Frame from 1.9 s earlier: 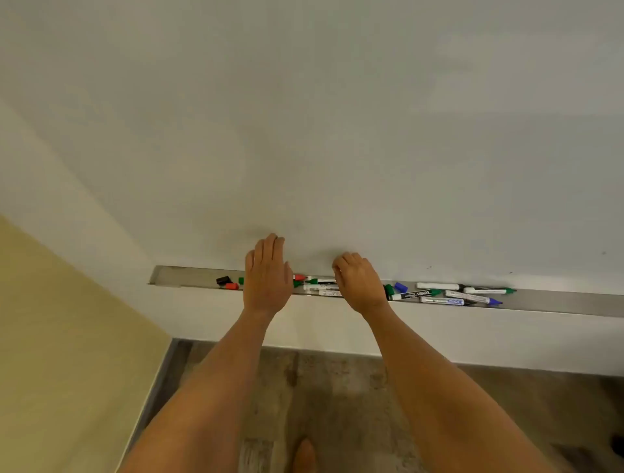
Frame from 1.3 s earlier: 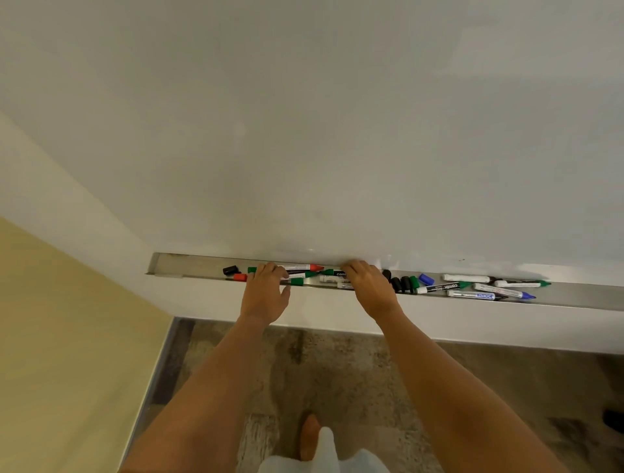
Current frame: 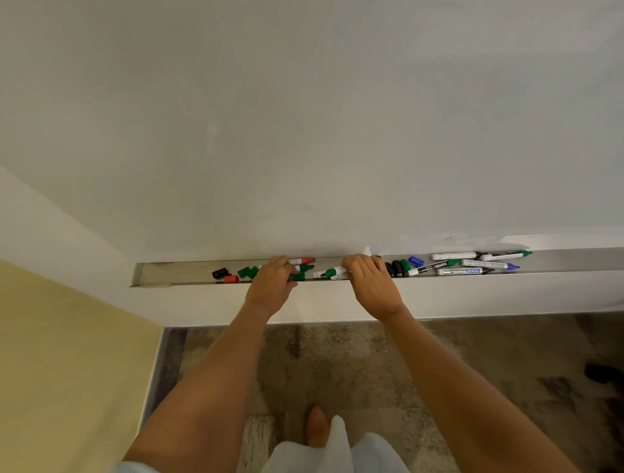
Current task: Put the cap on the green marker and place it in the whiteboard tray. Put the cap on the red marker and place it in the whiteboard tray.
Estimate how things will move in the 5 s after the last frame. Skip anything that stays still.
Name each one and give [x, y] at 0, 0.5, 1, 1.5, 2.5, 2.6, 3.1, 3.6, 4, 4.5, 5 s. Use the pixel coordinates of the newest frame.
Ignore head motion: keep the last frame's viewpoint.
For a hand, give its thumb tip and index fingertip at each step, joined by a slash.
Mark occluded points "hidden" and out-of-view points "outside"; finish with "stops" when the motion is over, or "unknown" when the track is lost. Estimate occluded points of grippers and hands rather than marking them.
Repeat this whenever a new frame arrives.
green marker: [340, 271] [342, 271] [343, 273] [335, 274] [309, 261] [307, 258] [310, 262] stops
green marker cap: hidden hidden [316, 274] [320, 267] [294, 260] [294, 258] [293, 268] stops
red marker: [295, 261] [295, 261] [295, 261] [295, 261] [295, 261] [295, 261] [295, 261] [263, 261] [269, 257] [311, 241] [331, 254]
red marker cap: [230, 279] [230, 279] [230, 279] [230, 279] hidden hidden [229, 278] [231, 278] [237, 276] [256, 263] [295, 270]
left hand: [296, 282]/[295, 272] [300, 284]/[300, 277] [311, 276]/[313, 268] [307, 254]/[307, 255] [253, 278]/[253, 274] [250, 278]/[248, 273] [234, 283]/[233, 275] [231, 275]/[232, 272] [234, 274]/[235, 274] [258, 269]/[257, 262] [292, 278]/[294, 269]
right hand: [351, 271]/[346, 263] [357, 279]/[349, 267] [352, 277]/[345, 267] [329, 273]/[334, 269] [320, 270]/[315, 259] [320, 270]/[313, 259] [300, 269]/[292, 263] [285, 268]/[282, 262] [281, 262]/[282, 258] [311, 250]/[313, 245] [325, 259]/[328, 256]

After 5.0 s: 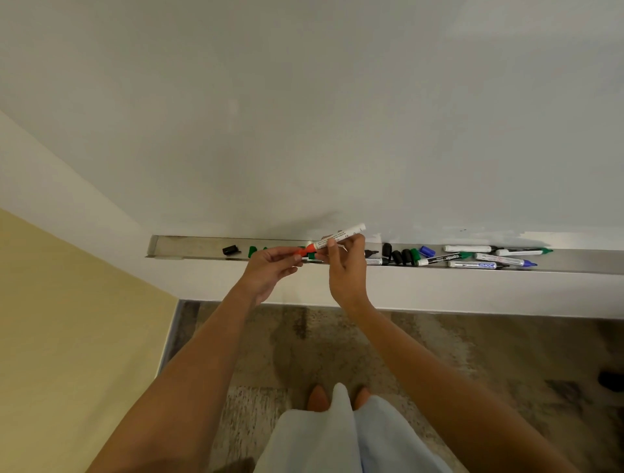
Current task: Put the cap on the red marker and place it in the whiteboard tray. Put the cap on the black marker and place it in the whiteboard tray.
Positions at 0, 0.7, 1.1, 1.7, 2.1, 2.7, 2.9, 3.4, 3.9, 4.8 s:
red marker: [336, 237] [357, 247] [345, 251] [313, 268] [305, 269] [328, 243] [321, 242] stops
red marker cap: [302, 252] [306, 252] [309, 251] [300, 252] [293, 258] [314, 242] [305, 242] stops
black marker: [355, 254] [355, 254] [355, 254] [355, 254] [355, 254] hidden hidden hidden [350, 256] [329, 254]
black marker cap: [230, 250] [230, 250] [230, 250] [230, 250] [230, 250] [230, 250] [230, 250] [230, 250] [233, 251] [249, 243]
left hand: [299, 260]/[301, 251] [304, 262]/[306, 250] [306, 257]/[307, 245] [297, 241]/[298, 244] [290, 249]/[292, 251] [256, 272]/[259, 261] [254, 271]/[254, 262] [235, 262]/[227, 249] [232, 255]/[232, 246] [251, 246]/[251, 242]
right hand: [332, 242]/[335, 239] [355, 245]/[363, 240] [338, 252]/[344, 247] [308, 267]/[311, 264] [299, 268]/[301, 265] [336, 251]/[336, 246] [330, 257]/[326, 245] [329, 268]/[333, 256] [335, 262]/[330, 255] [318, 255]/[316, 248]

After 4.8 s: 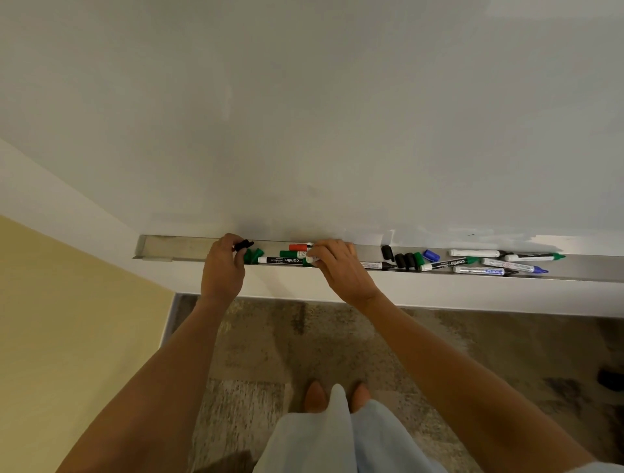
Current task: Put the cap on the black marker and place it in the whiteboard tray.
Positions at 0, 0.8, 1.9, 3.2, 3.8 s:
black marker: [327, 259] [344, 254] [337, 289] [320, 292] [382, 259]
black marker cap: [242, 245] [295, 253] [304, 260] [293, 275] [357, 256]
left hand: [243, 249]/[244, 245] [293, 260]/[298, 247] [296, 251]/[294, 246] [281, 264]/[281, 260] [282, 260]/[279, 254]
right hand: [315, 259]/[312, 252] [349, 239]/[355, 233] [318, 271]/[317, 268] [310, 281]/[313, 275] [383, 256]/[379, 252]

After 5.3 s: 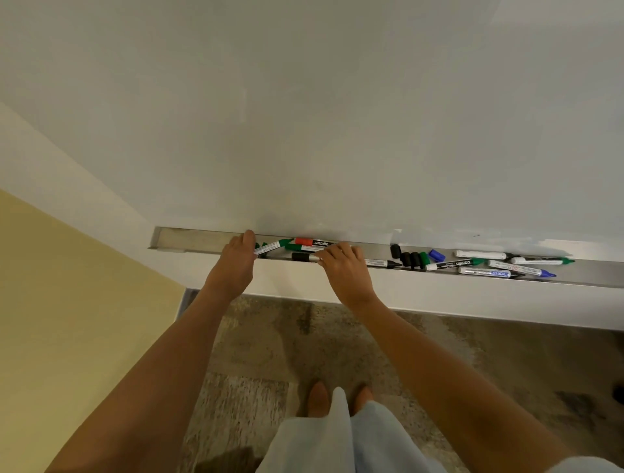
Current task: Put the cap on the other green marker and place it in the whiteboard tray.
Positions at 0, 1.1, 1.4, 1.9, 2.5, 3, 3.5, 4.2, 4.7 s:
black marker cap: [300, 257] [284, 254] stops
green marker: [267, 248] [233, 260] [253, 271] [281, 268] [290, 265] [302, 266] [276, 257] [226, 247] [242, 242]
green marker cap: hidden hidden [273, 234] [300, 237] [302, 253] [312, 253] [284, 240] [242, 237] [262, 248]
green marker cap: [254, 249] [254, 249] [254, 249] [254, 249] [254, 249] [254, 249] [254, 249] [277, 247] [295, 246]
left hand: [245, 257]/[251, 250] [234, 276]/[232, 273] [252, 285]/[252, 282] [279, 281]/[279, 275] [294, 267]/[296, 265] [303, 266]/[304, 264] [275, 257]/[280, 264] [221, 255]/[220, 246] [229, 248]/[238, 238]
right hand: [322, 266]/[322, 259] [265, 248]/[257, 242] [272, 237]/[270, 229] [305, 240]/[305, 234] [313, 245]/[311, 247] [319, 243]/[318, 247] [298, 236]/[292, 239] [267, 251]/[256, 242] [310, 250]/[308, 241]

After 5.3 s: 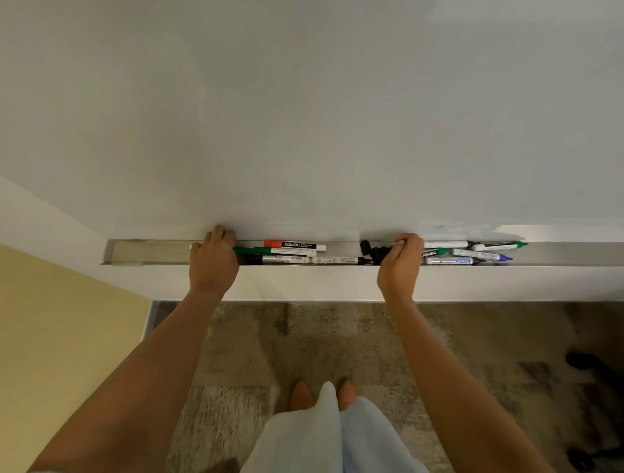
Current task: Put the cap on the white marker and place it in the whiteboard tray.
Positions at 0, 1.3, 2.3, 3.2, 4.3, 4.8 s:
white marker with green tip: [499, 247] [499, 247] [511, 247] [394, 248] [360, 248] [348, 257]
green marker cap: hidden hidden hidden hidden [390, 266] [372, 273]
left hand: [228, 254]/[230, 246] [290, 264]/[297, 261] [324, 264]/[330, 261] [390, 254]/[396, 242] [356, 243]/[358, 246] [343, 252]/[344, 252]
right hand: [404, 244]/[396, 245] [470, 257]/[476, 249] [520, 258]/[510, 246] [396, 248]/[392, 238] [391, 269]/[392, 260] [374, 276]/[376, 270]

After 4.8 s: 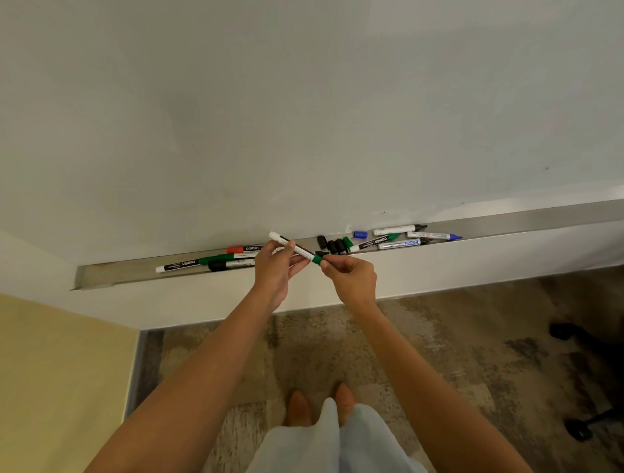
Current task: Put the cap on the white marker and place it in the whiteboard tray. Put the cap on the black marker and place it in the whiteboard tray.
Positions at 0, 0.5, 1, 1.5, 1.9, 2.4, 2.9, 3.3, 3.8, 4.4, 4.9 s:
white marker with green tip: [296, 249] [299, 243] [309, 232] [306, 215] [302, 222] [319, 238] [312, 226] [317, 218] stops
green marker cap: [318, 259] [316, 266] hidden hidden hidden hidden hidden [289, 243] [291, 255] hidden hidden
black marker: hidden hidden hidden [309, 256] [343, 230] [362, 234] [337, 244] [364, 240] [350, 244] [334, 258] [328, 264]
black marker cap: [322, 242] [322, 242] [322, 242] [322, 242] [322, 242] [322, 242] [329, 239] [353, 236] [338, 238] [317, 241] [316, 250]
left hand: [293, 246]/[293, 246] [302, 244]/[297, 241] [312, 247]/[318, 239] [303, 242]/[305, 231] [295, 249]/[300, 238] [314, 266]/[321, 256] [308, 260]/[313, 253] [312, 256]/[323, 243] [336, 237]/[338, 232] [313, 237]/[311, 235] [312, 244]/[312, 247]
right hand: [323, 263]/[325, 258] [316, 272]/[319, 266] [346, 252]/[343, 241] [306, 255]/[311, 243] [346, 235]/[349, 233] [348, 234]/[350, 235] [332, 243]/[338, 240] [357, 241]/[360, 234] [339, 244]/[337, 241] [328, 255]/[326, 243] [323, 258]/[323, 259]

